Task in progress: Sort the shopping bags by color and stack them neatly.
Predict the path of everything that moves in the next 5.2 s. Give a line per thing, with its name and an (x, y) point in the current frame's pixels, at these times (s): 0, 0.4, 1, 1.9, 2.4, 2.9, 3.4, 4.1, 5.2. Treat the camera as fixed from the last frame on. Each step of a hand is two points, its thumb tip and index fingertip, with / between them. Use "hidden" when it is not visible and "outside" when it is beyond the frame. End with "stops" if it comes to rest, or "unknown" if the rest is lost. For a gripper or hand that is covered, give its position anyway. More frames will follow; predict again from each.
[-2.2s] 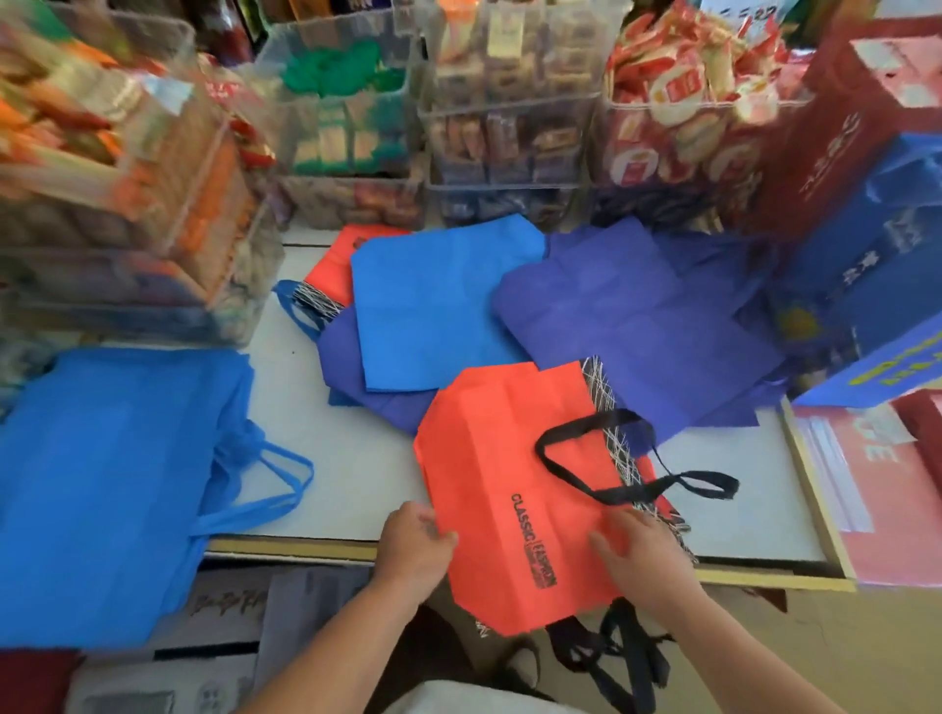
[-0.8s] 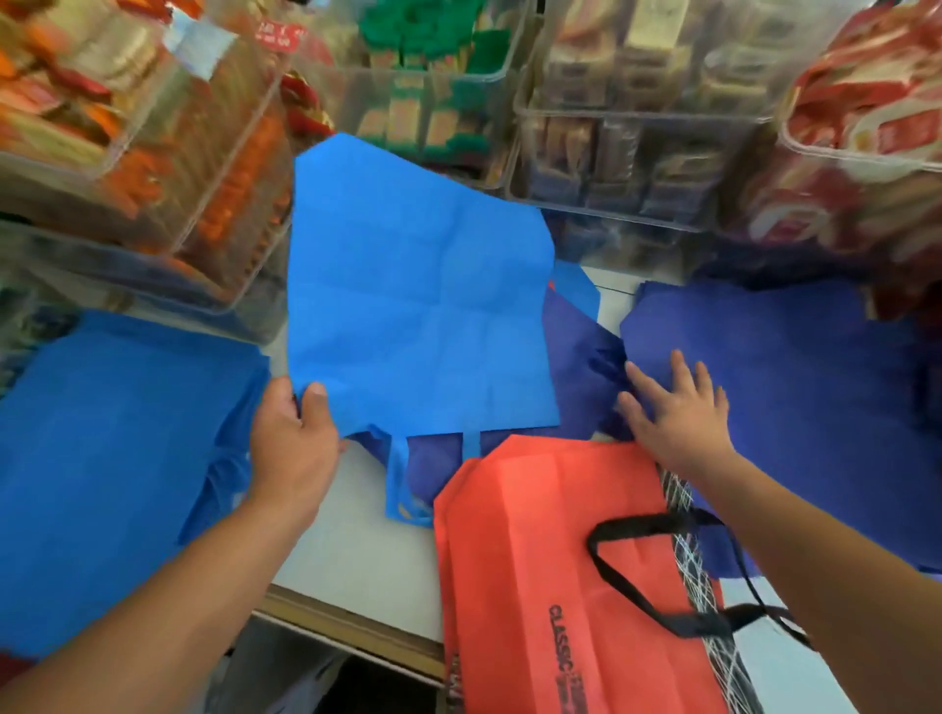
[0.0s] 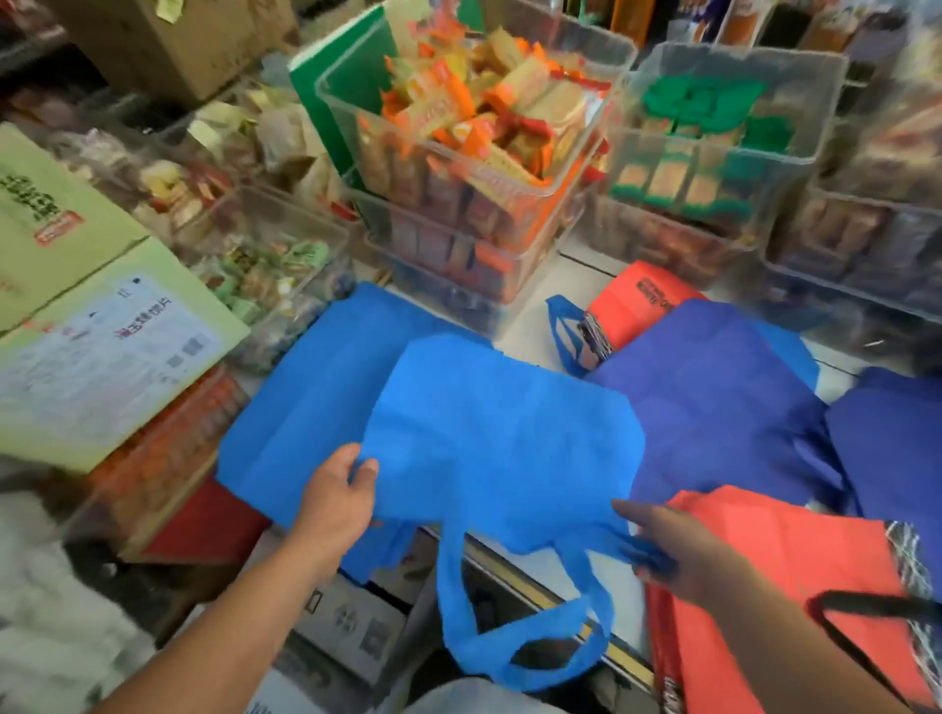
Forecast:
light blue tote bag: (500, 442) (391, 396) (372, 402) stops
dark blue tote bag: (714, 405) (714, 405) (714, 405) (657, 379) (595, 402) (847, 450) outside stops
orange tote bag with patterned trim: (633, 306) (633, 306) (633, 306) (633, 306) (633, 306) (633, 306) (633, 306) (709, 367) outside
left hand: (369, 456)/(378, 458) (267, 389)/(237, 364) (497, 525)/(491, 497) (631, 390)/(629, 401) (558, 447)/(568, 452) (803, 520)/(793, 533) (748, 513)/(729, 499) (672, 416)/(671, 414) (702, 642)/(699, 606)
right hand: (607, 511)/(612, 521) (458, 472)/(464, 452) (609, 511)/(615, 533) (731, 612)/(732, 602) (709, 450)/(727, 424) outside (891, 622)/(930, 609) (859, 553)/(850, 557) (748, 664)/(764, 632)

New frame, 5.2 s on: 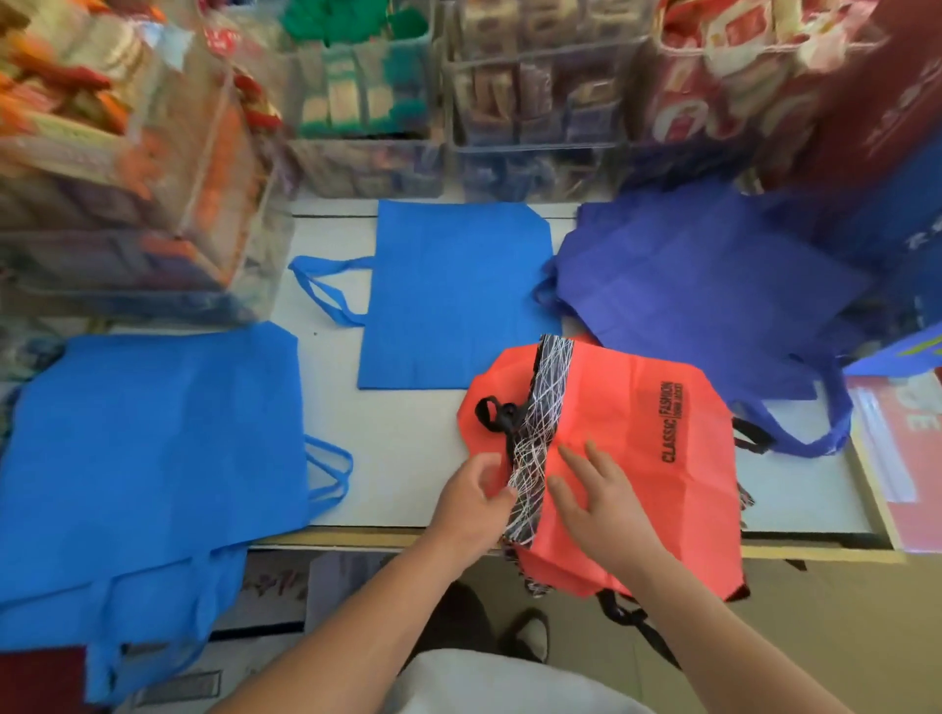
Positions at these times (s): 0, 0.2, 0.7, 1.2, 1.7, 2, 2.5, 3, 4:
orange tote bag stack with black handles: (493, 395) (493, 395) (493, 395) (493, 395) (493, 395) (493, 395) (493, 395) (481, 397) (355, 391)
orange tote bag with patterned trim: (633, 464) (611, 442) (557, 405) (557, 405) (557, 405) (557, 405) (557, 405) (590, 442) (461, 396)
light blue tote bag: (453, 294) (453, 294) (455, 286) (342, 290) (255, 431) (177, 468) (166, 466) stops
left hand: (513, 490)/(506, 463) (405, 431)/(393, 413) (401, 351)/(389, 360) (291, 397)/(294, 413) (89, 492)/(78, 523) outside (254, 494)/(234, 473) (516, 478)/(491, 466) (374, 458)/(357, 435)
right hand: (550, 485)/(560, 452) (514, 445)/(531, 407) (482, 406)/(509, 399) (524, 452)/(519, 414) (236, 439)/(259, 430) (192, 443)/(197, 455) (254, 441)/(253, 449) (629, 465)/(657, 439) (557, 401)/(578, 383)

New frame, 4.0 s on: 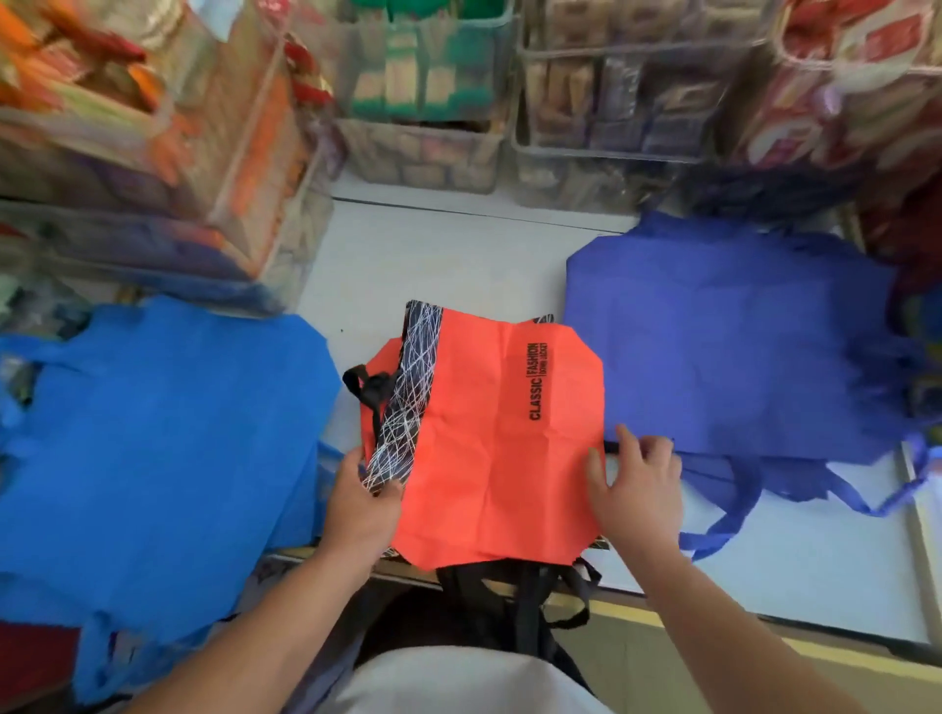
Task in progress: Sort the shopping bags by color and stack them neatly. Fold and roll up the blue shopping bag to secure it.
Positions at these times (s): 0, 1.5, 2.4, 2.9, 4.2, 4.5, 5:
orange tote bag stack with black handles: (380, 405) (442, 405) (411, 350) (394, 350) stops
dark blue tote bag: (714, 346) (714, 346) (714, 346) (714, 346) (794, 319) (812, 312) (661, 384)
orange tote bag with patterned trim: (493, 439) (457, 296) (428, 263) stops
left hand: (391, 484)/(376, 455) (393, 415)/(370, 377) (391, 369)/(387, 364) (554, 439)/(553, 423) (682, 376)/(665, 364) (698, 384)/(716, 377) (659, 509)/(668, 511)
right hand: (596, 450)/(621, 431) (497, 420)/(519, 391) (463, 381)/(468, 377) (647, 449)/(646, 444) (829, 425)/(815, 418) (838, 425)/(805, 398) (698, 483)/(686, 458)

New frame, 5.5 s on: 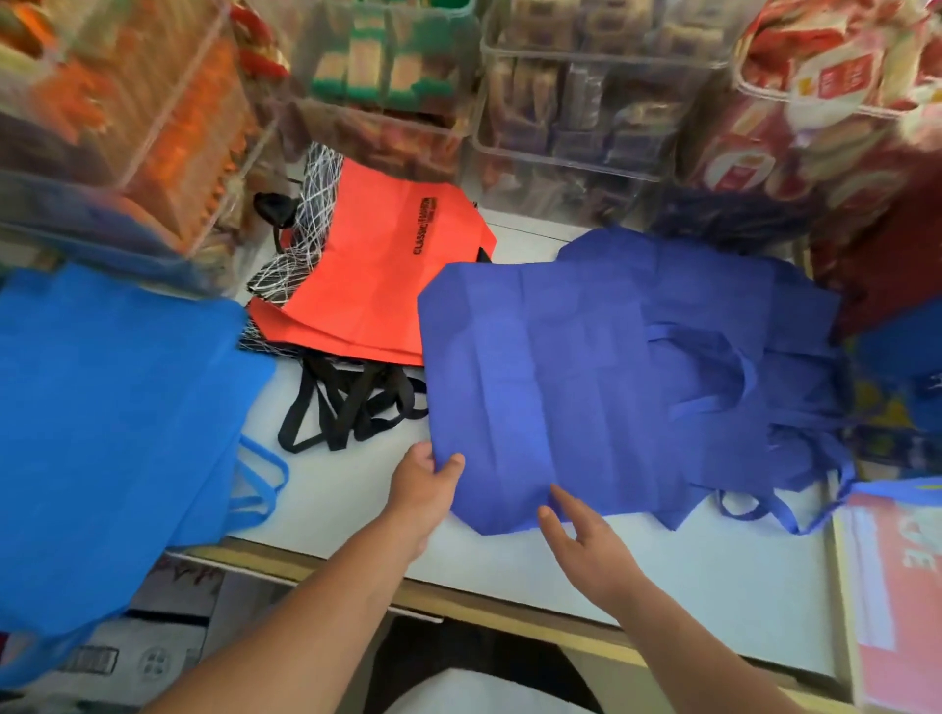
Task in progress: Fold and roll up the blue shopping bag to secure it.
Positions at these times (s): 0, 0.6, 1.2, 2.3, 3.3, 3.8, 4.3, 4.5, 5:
dark blue tote bag: (552, 390) (608, 445) (639, 515) (599, 515) (567, 522) (578, 514) (526, 441) (527, 438) (523, 493)
left hand: (456, 454)/(456, 457) (567, 534)/(557, 532) (539, 539)/(536, 533) (542, 537)/(550, 507) (514, 529)/(537, 487) (515, 534)/(529, 496) (498, 539)/(499, 506) (512, 543)/(496, 497) (499, 505)/(499, 488)
right hand: (542, 508)/(551, 482) (653, 583)/(649, 582) (752, 571)/(769, 599) (608, 569)/(612, 526) (683, 508)/(716, 506) (709, 481)/(714, 492) (545, 413)/(546, 380) (520, 469)/(519, 436) (547, 501)/(526, 485)

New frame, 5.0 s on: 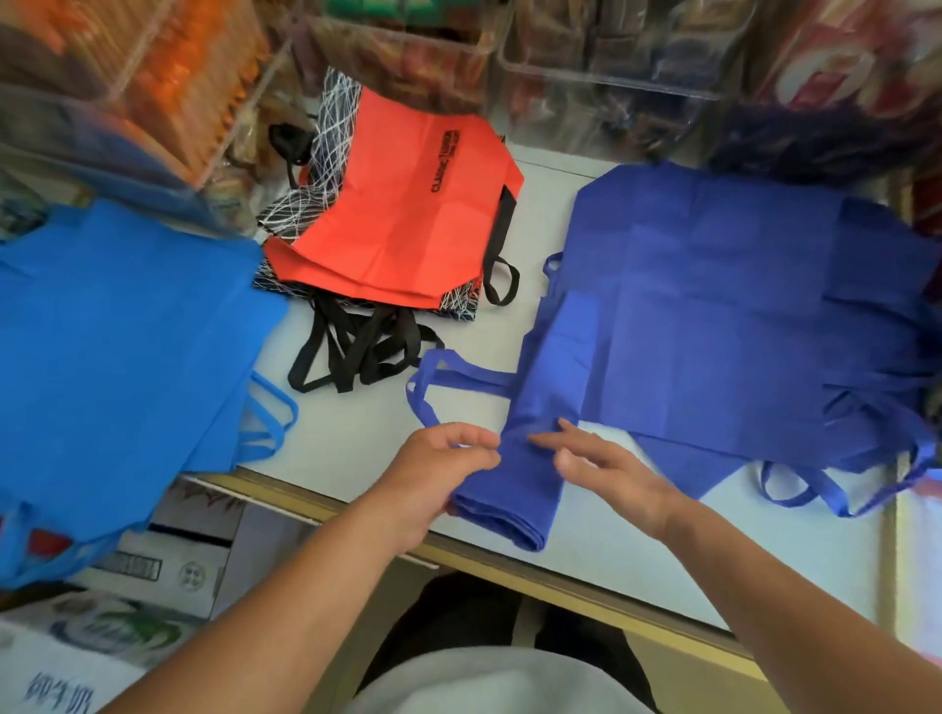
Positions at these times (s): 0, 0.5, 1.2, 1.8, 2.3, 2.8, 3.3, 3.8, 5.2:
dark blue tote bag: (533, 449) (559, 424) (531, 421) (537, 418) (529, 406) (531, 400) (523, 433) (513, 433) (513, 416)
left hand: (498, 456)/(500, 439) (533, 422)/(547, 418) (493, 477)/(511, 431) (522, 467)/(527, 444) (536, 375)/(510, 377) (512, 403)/(524, 371) (534, 433)/(534, 388) (481, 467)/(490, 427) (445, 404)/(430, 427)
right hand: (548, 455)/(530, 439) (556, 441)/(548, 451) (543, 368)/(548, 345) (546, 363)/(549, 363) (545, 366)/(542, 373) (545, 364)/(551, 375) (525, 376)/(515, 370) (519, 390)/(518, 366) (487, 420)/(513, 366)

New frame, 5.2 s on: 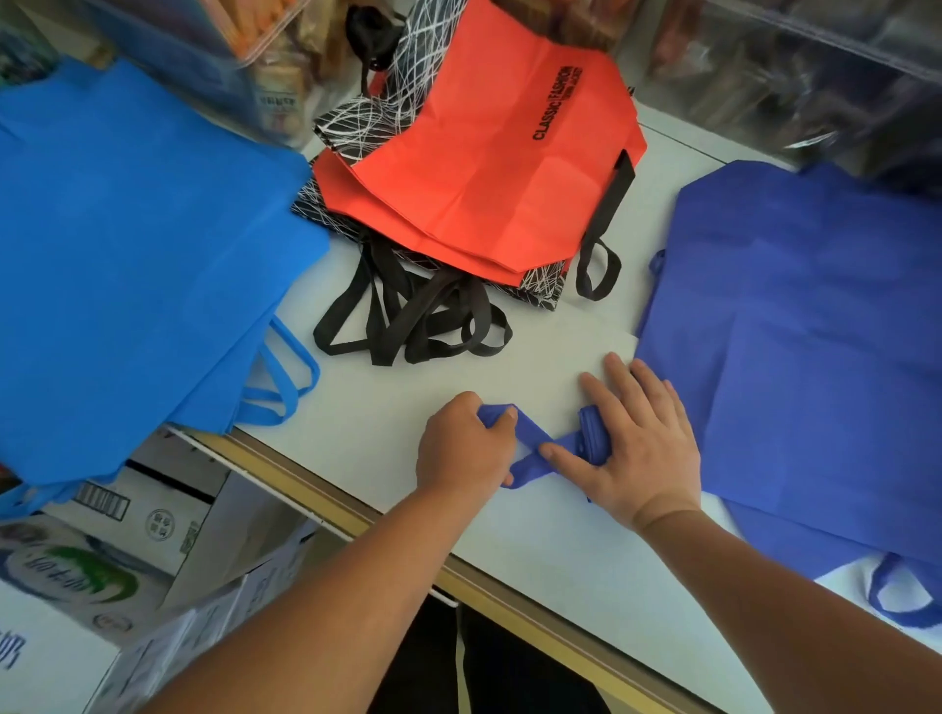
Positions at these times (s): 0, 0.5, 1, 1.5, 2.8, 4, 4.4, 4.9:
dark blue tote bag: (586, 442) (586, 440) (587, 436) (586, 437) (603, 472) outside outside outside
left hand: (502, 407)/(480, 432) (493, 499)/(483, 467) (543, 404)/(512, 413) (524, 410)/(501, 432) (529, 418)/(514, 444) outside outside outside
right hand: (552, 440)/(591, 377) (558, 432)/(588, 373) (564, 422)/(585, 375) (545, 442)/(584, 365) (606, 435)/(659, 459) outside outside outside

